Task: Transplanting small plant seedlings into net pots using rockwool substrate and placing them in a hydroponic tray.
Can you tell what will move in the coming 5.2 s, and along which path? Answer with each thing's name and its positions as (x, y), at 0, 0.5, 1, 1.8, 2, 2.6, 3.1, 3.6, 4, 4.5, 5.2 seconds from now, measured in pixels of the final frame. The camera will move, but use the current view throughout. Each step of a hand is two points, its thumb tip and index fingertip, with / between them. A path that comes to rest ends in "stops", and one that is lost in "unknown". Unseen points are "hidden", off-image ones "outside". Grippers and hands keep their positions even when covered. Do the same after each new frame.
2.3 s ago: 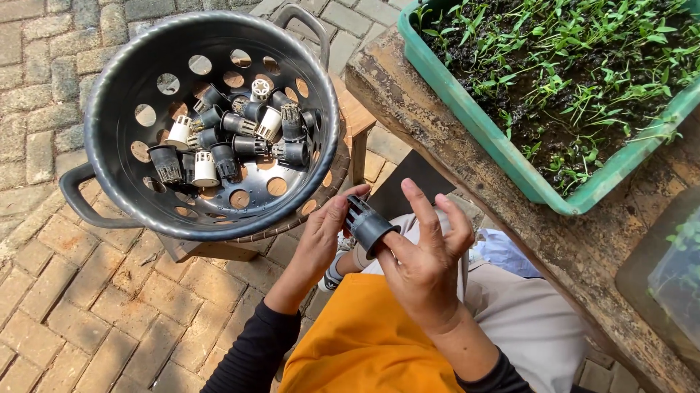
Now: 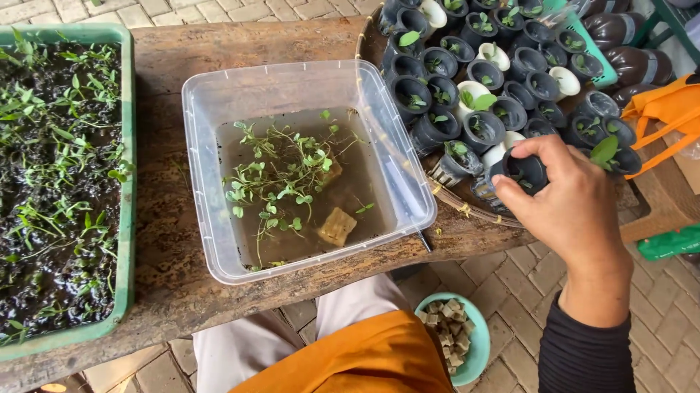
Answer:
black slotted net pot: (520, 175) (546, 189) stops
tan rockwool cube: (327, 175) (327, 175) (327, 175) (327, 175) (327, 175) (353, 150) (356, 149) (411, 104) (422, 102) (428, 99) (447, 82)
right hand: (499, 179)/(522, 152) (489, 155)/(504, 140) (364, 143)/(359, 137) (369, 143)/(373, 144) (374, 149)/(377, 146) (362, 173)/(363, 156) (364, 165)/(355, 148) (404, 130)/(407, 106) (399, 130)/(412, 105) (412, 117)/(423, 104) (419, 119)/(439, 102)

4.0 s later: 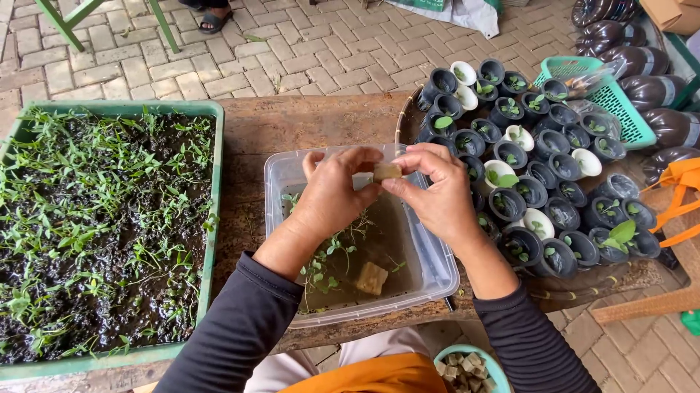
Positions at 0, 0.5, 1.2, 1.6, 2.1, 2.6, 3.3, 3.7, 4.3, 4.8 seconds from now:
tan rockwool cube: (386, 172) (385, 173) (393, 161) (392, 168) (395, 157) (380, 169) (379, 158) (370, 157) (331, 163) (300, 180)
left hand: (380, 191)/(379, 165) (382, 178)/(379, 164) (387, 177)/(381, 169) (387, 175)/(382, 172) (387, 166)/(379, 165) (376, 157)/(370, 171) (373, 160)/(368, 143) (366, 175)/(366, 154) (334, 185)/(328, 166) (299, 194)/(296, 184)
right hand: (386, 185)/(395, 164) (393, 176)/(402, 164) (398, 178)/(414, 163) (408, 177)/(406, 168) (401, 169)/(406, 168) (389, 176)/(393, 178) (384, 175)/(382, 169) (379, 166)/(383, 159) (347, 178)/(350, 166) (343, 182)/(340, 181)

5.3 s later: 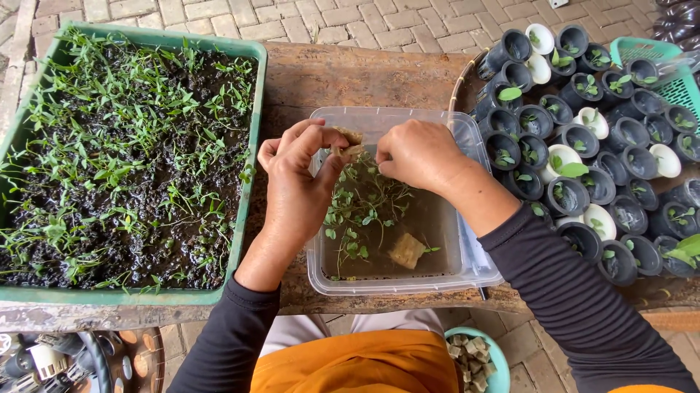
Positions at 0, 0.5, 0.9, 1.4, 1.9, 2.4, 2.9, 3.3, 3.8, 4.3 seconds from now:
tan rockwool cube: (349, 143) (347, 142) (345, 134) (347, 133) (345, 133) (346, 133) (335, 137) (335, 137) (340, 140) (393, 162)
small green seedling: hidden hidden hidden hidden hidden hidden hidden (380, 226) (403, 185) (441, 144)
left hand: (341, 158)/(342, 146) (341, 157)/(341, 145) (339, 152)/(337, 139) (338, 150)/(339, 139) (338, 148)/(337, 138) (338, 147)/(340, 137) (326, 153)/(328, 143) (326, 152)/(329, 141) (330, 153)/(335, 142) (378, 168)/(387, 163)
right hand: (387, 167)/(385, 163) (381, 161)/(377, 161) (396, 218)/(397, 212) (370, 235)/(392, 224) (357, 243)/(370, 236) (375, 234)/(381, 230) (419, 198)/(407, 192) (401, 217)/(400, 214) (426, 187)/(418, 179) (446, 166)/(439, 151)

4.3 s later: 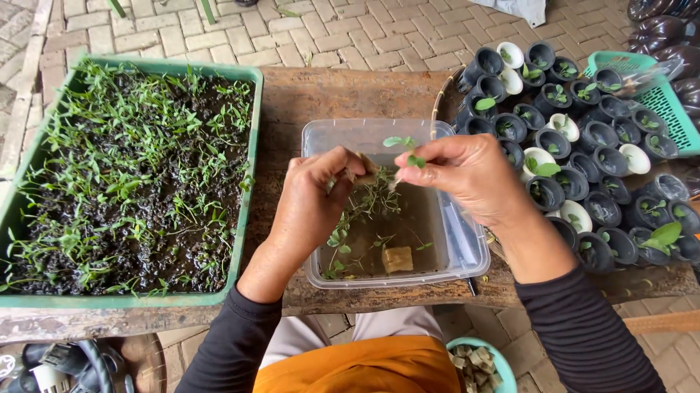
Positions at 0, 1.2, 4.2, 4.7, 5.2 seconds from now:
tan rockwool cube: (363, 171) (375, 181) hidden hidden (112, 265)
small green seedling: (406, 153) (388, 167) hidden hidden (148, 246)
black slotted net pot: hidden hidden (2, 391) outside outside
left hand: (350, 178)/(357, 172) (373, 191)/(366, 170) outside outside outside
right hand: (411, 173)/(405, 160) (387, 176)/(387, 167) unknown

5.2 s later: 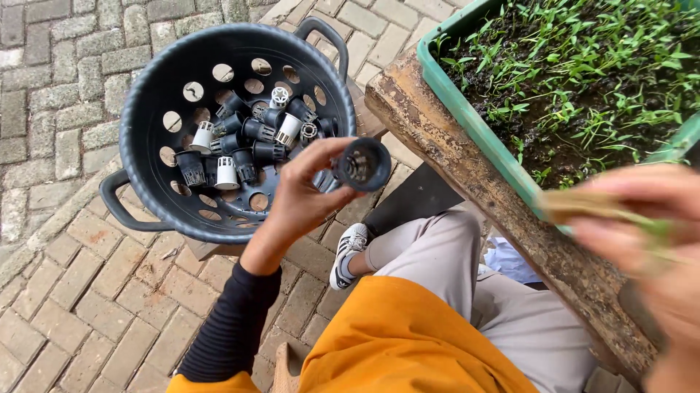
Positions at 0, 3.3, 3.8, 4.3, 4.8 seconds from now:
small green seedling: (654, 231) outside outside outside hidden
right hand: (538, 220)/(553, 186) outside outside outside outside

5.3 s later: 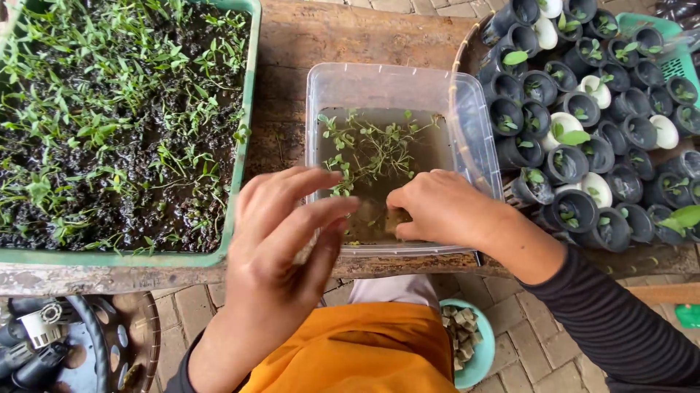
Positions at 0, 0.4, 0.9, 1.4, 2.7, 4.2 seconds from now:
tan rockwool cube: (396, 221) (428, 156) (456, 137) (462, 122) (382, 21) (380, 47)
left hand: (333, 226)/(343, 201) (422, 192)/(415, 150) (435, 147)/(431, 129) (447, 134)/(442, 124) (369, 45)/(365, 32) (374, 65)/(371, 55)
right hand: (401, 232)/(403, 213) (433, 165)/(423, 142) (446, 154)/(451, 132) (461, 144)/(464, 132) (405, 106)/(409, 106) (361, 190)/(373, 184)

